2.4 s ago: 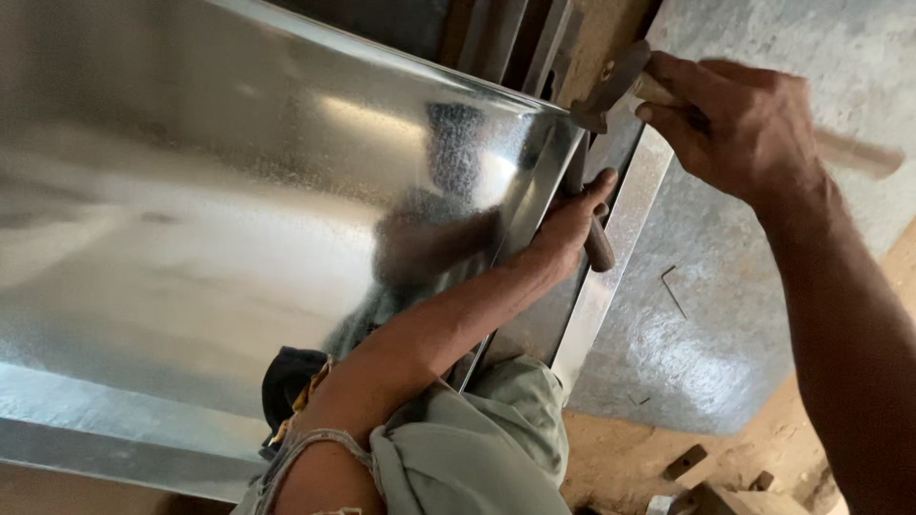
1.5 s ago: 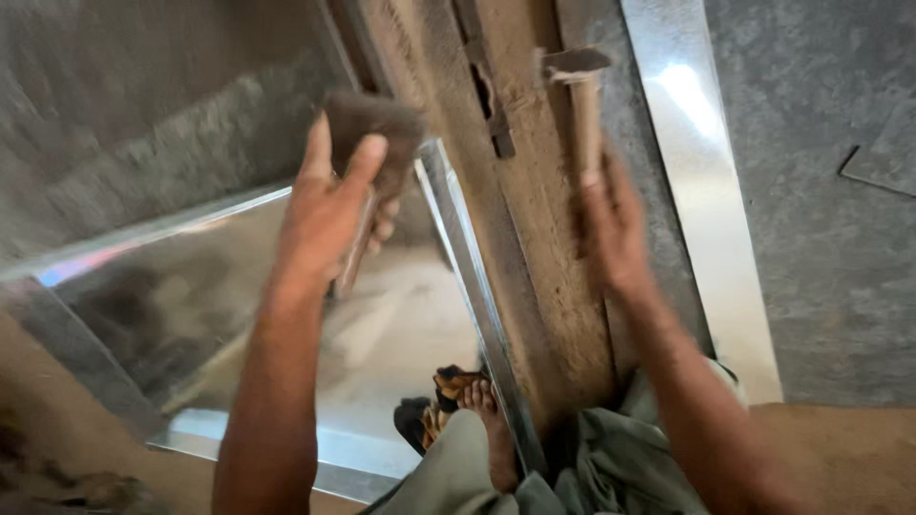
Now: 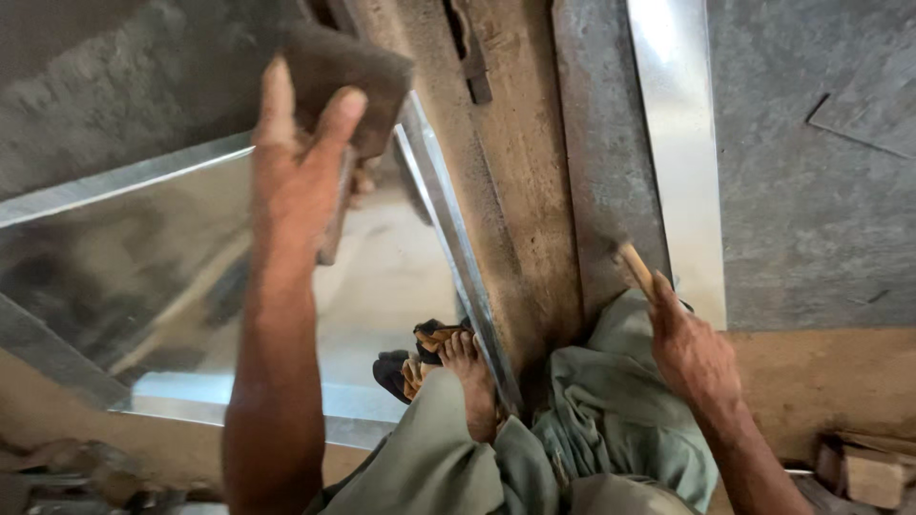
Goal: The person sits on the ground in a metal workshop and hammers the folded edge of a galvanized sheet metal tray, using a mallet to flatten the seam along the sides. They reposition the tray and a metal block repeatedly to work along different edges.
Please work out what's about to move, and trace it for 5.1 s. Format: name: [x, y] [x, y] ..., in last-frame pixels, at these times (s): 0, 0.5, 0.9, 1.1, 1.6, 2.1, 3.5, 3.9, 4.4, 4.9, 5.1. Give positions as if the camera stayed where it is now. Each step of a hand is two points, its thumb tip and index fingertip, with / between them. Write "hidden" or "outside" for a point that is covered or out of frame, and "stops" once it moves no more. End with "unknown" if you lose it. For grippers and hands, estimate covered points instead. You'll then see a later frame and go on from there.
metal hammer with wooden handle: [651, 290] [646, 291] [598, 356] [578, 384] [485, 403] [572, 475] outside outside [525, 485] stops
flat dark metal block with handle: [343, 100] [373, 172] [562, 424] [634, 469] [546, 476] hidden hidden hidden hidden hidden [514, 332]
left hand: [354, 102]/[296, 42] [348, 173]/[340, 149] [567, 441]/[578, 418] [651, 471]/[634, 441] [571, 459]/[555, 458] [448, 408]/[439, 379] [459, 426]/[471, 409] [468, 434]/[479, 418] [456, 428]/[469, 410] [523, 466]/[530, 431] [509, 388]/[507, 363]
right hand: [643, 308]/[651, 266] [647, 308]/[660, 273] [623, 319]/[621, 323] [556, 401]/[575, 398] [455, 418]/[475, 414] [575, 485]/[556, 480] outside outside [533, 507]/[519, 502] [519, 499]/[520, 467] [519, 510]/[514, 482]

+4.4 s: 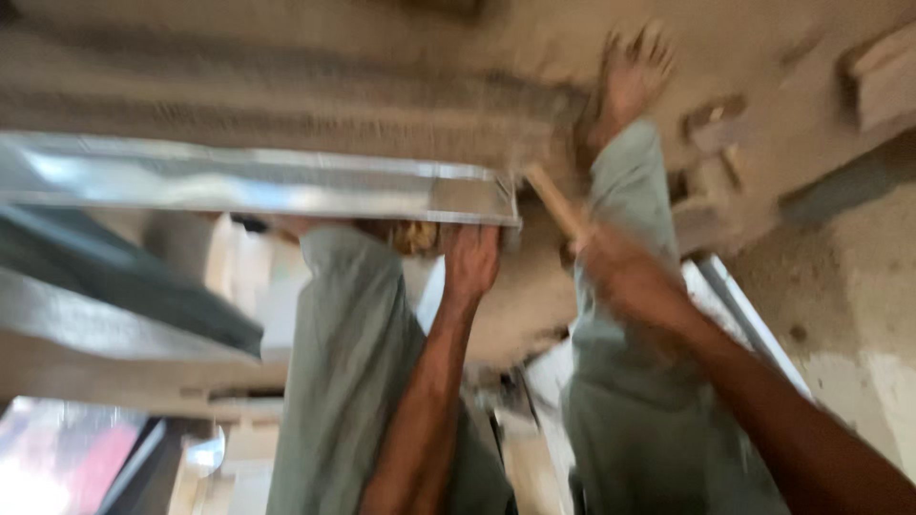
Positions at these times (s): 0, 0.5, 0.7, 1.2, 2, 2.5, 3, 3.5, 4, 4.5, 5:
metal hammer with wooden handle: [572, 229] [582, 237] [623, 227] [596, 269] [532, 304] [573, 185] [587, 161] outside [595, 96] [681, 29] outside
flat dark metal block with handle: hidden hidden [370, 110] [364, 123] [416, 244] [468, 235] [483, 266] [454, 205] [420, 145] [408, 124] [416, 163]
left hand: [493, 231]/[495, 202] [530, 219]/[513, 176] [469, 154]/[453, 130] [462, 170]/[454, 142] [401, 237]/[410, 237] [499, 244]/[430, 219] [507, 280]/[448, 257] [487, 209]/[428, 189] [430, 163]/[381, 147] [433, 139]/[365, 114] [483, 167]/[355, 149]
right hand: [595, 245]/[586, 250] [577, 249]/[577, 210] [613, 252]/[611, 222] [583, 282]/[553, 295] [528, 313]/[521, 280] [581, 195]/[565, 185] [605, 161]/[588, 172] outside [629, 143]/[612, 117] outside outside

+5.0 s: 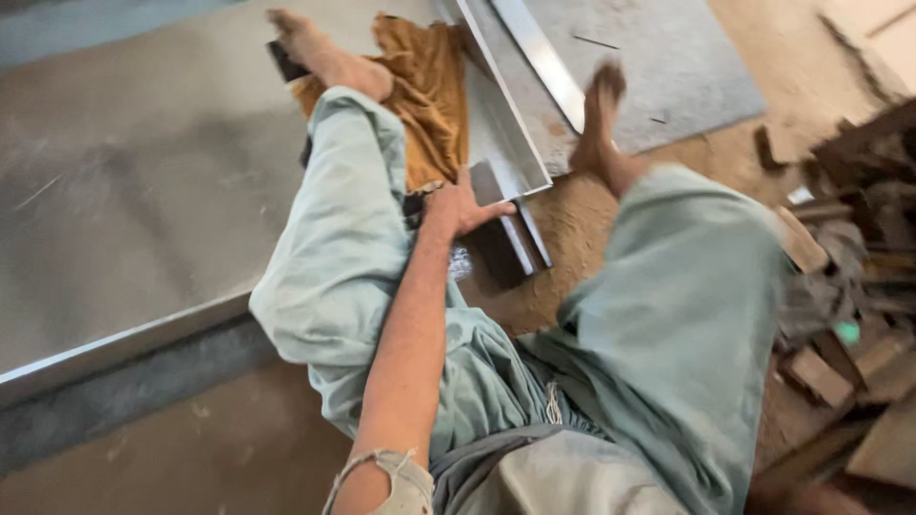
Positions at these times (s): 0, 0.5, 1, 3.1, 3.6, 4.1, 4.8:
galvanized sheet metal tray: [200, 164] [212, 169] [233, 156] [306, 123] stops
metal hammer with wooden handle: [634, 289] [663, 308] stops
flat dark metal block with handle: [479, 186] [457, 199] [440, 204] hidden hidden hidden hidden
left hand: [518, 207]/[461, 157] [485, 222]/[433, 177] [444, 229]/[423, 183] unknown
right hand: [694, 378]/[687, 368] [528, 206]/[515, 199] [487, 206]/[488, 210] [601, 422]/[597, 455] [608, 440]/[605, 458] [651, 270]/[655, 249] [592, 140]/[610, 130]

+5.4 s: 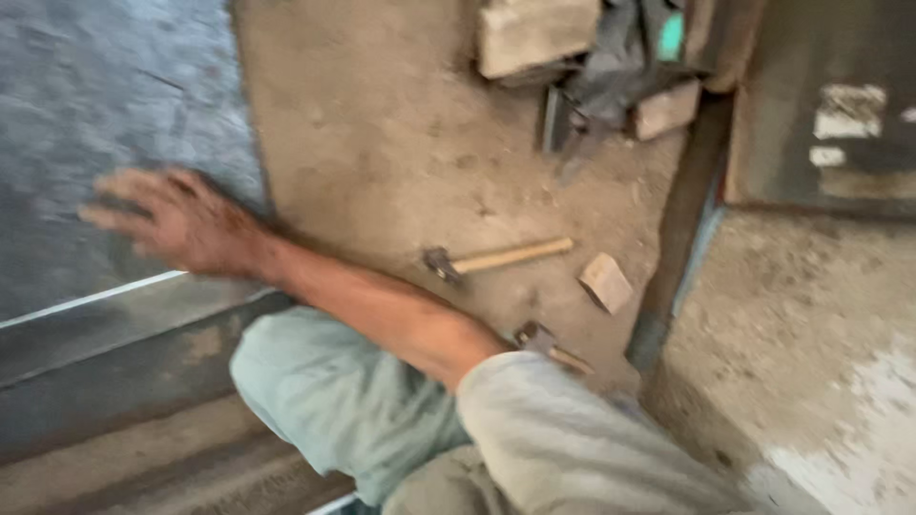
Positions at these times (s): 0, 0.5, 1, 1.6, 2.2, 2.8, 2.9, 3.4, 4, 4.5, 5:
square-headed wooden mallet: [548, 348] [548, 348] [456, 336] [193, 303] outside outside outside outside [78, 470] [158, 514] [176, 444]
right hand: [124, 255]/[63, 210] [562, 342]/[562, 328] [510, 316]/[512, 308] [34, 217]/[44, 223] outside/[47, 488] outside outside outside [187, 415]/[211, 433] [226, 463]/[236, 453] [271, 422]/[283, 417]

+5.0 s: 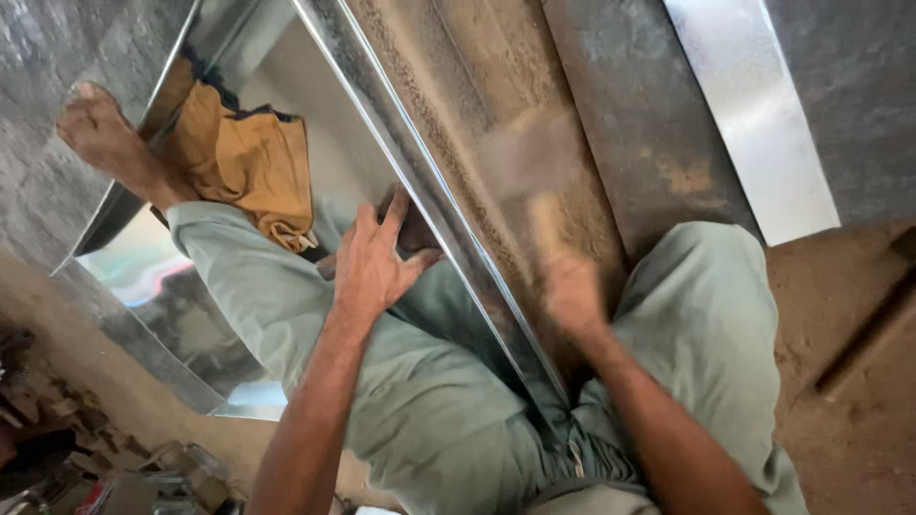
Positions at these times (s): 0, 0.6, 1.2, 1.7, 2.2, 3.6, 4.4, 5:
square-headed wooden mallet: [538, 186] [498, 206] [529, 176] [711, 91] [453, 99] outside outside [679, 78]
flat dark metal block with handle: [412, 229] [406, 219] [385, 183] [361, 155] [330, 133] [283, 45] [285, 39] [421, 235]
left hand: [442, 256]/[412, 191] [432, 235]/[397, 171] [413, 202]/[373, 137] [395, 178]/[358, 110] [369, 153]/[328, 82] [327, 74]/outside [318, 62]/outside [442, 258]/[409, 188]
right hand: [558, 261]/[560, 268] [548, 269]/[550, 271] [532, 255]/[547, 245] [547, 212]/[552, 208] [506, 187]/[511, 194] [501, 86]/[492, 115] [528, 22]/[507, 56] [744, 132]/[768, 99]

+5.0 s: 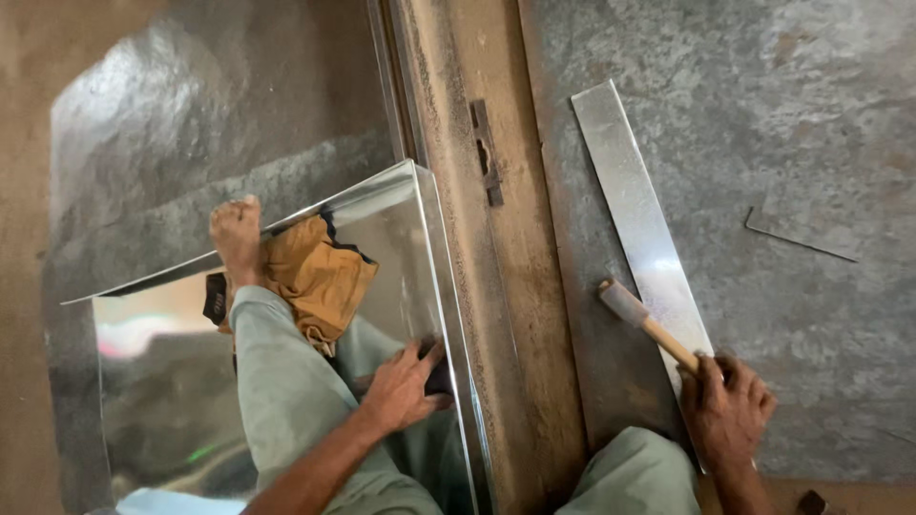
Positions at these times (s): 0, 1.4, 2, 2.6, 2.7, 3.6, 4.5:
square-headed wooden mallet: [644, 322] [569, 398] [667, 417] [563, 410] [741, 466] [577, 496] outside
flat dark metal block with handle: [435, 372] [453, 395] [459, 402] [481, 437] [493, 454] [490, 508] [480, 496]
left hand: [446, 396]/[439, 333] [459, 432]/[457, 351] [465, 441]/[465, 356] [489, 480]/[487, 401] [495, 493]/[491, 411] outside/[496, 470] [490, 514]/[454, 478]
right hand: [686, 372]/[701, 354] [556, 443]/[560, 437] [607, 443]/[583, 452] [598, 479]/[586, 483] [654, 497]/[624, 492] outside outside

